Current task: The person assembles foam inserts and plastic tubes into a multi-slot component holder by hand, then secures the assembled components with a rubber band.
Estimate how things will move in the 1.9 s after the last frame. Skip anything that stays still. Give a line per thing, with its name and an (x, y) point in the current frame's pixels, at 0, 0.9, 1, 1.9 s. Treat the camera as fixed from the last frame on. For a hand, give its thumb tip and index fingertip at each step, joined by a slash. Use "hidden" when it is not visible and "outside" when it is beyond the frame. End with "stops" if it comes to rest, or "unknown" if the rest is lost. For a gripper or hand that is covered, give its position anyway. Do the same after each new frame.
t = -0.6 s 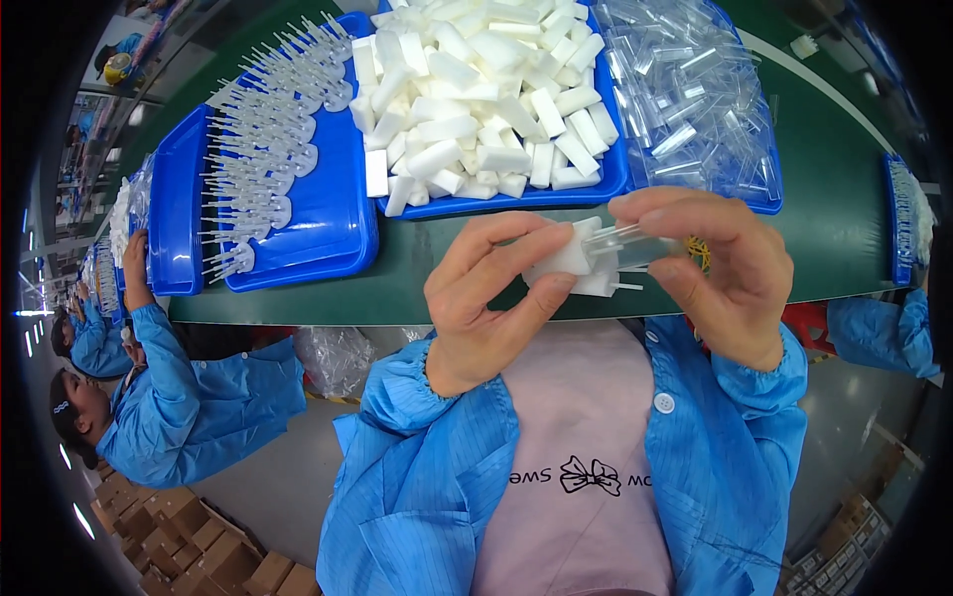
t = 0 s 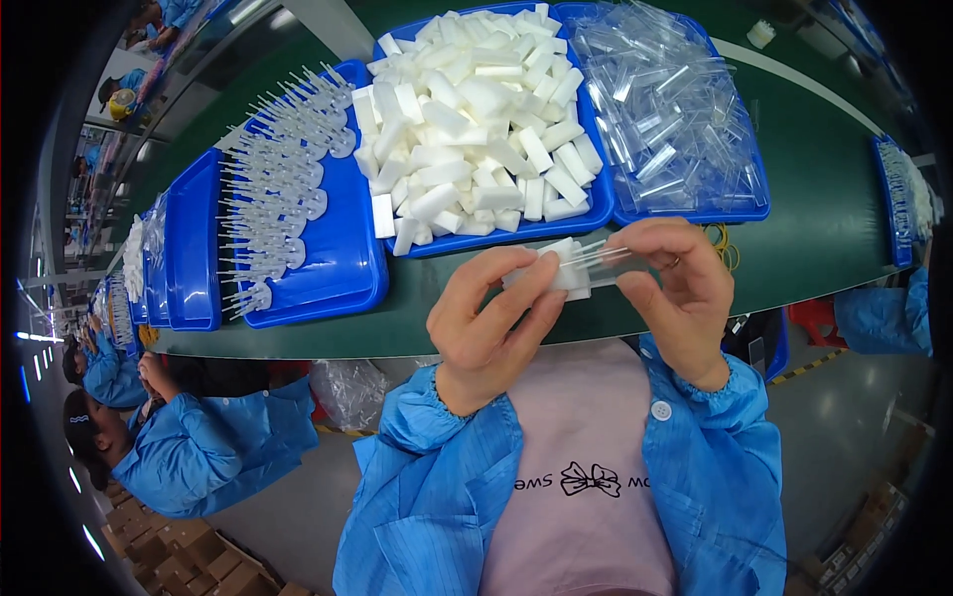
white pronged holder with foam inserts: (563, 268) (581, 248) (585, 249) (574, 251)
clear plastic tube: (614, 261) (645, 252) (645, 256) (590, 267)
left hand: (552, 294)/(549, 263) (558, 286)/(537, 231) (562, 291)/(541, 234) (557, 297)/(535, 243)
right hand: (617, 282)/(627, 245) (663, 257)/(668, 224) (661, 258)/(669, 232) (638, 208)/(633, 177)

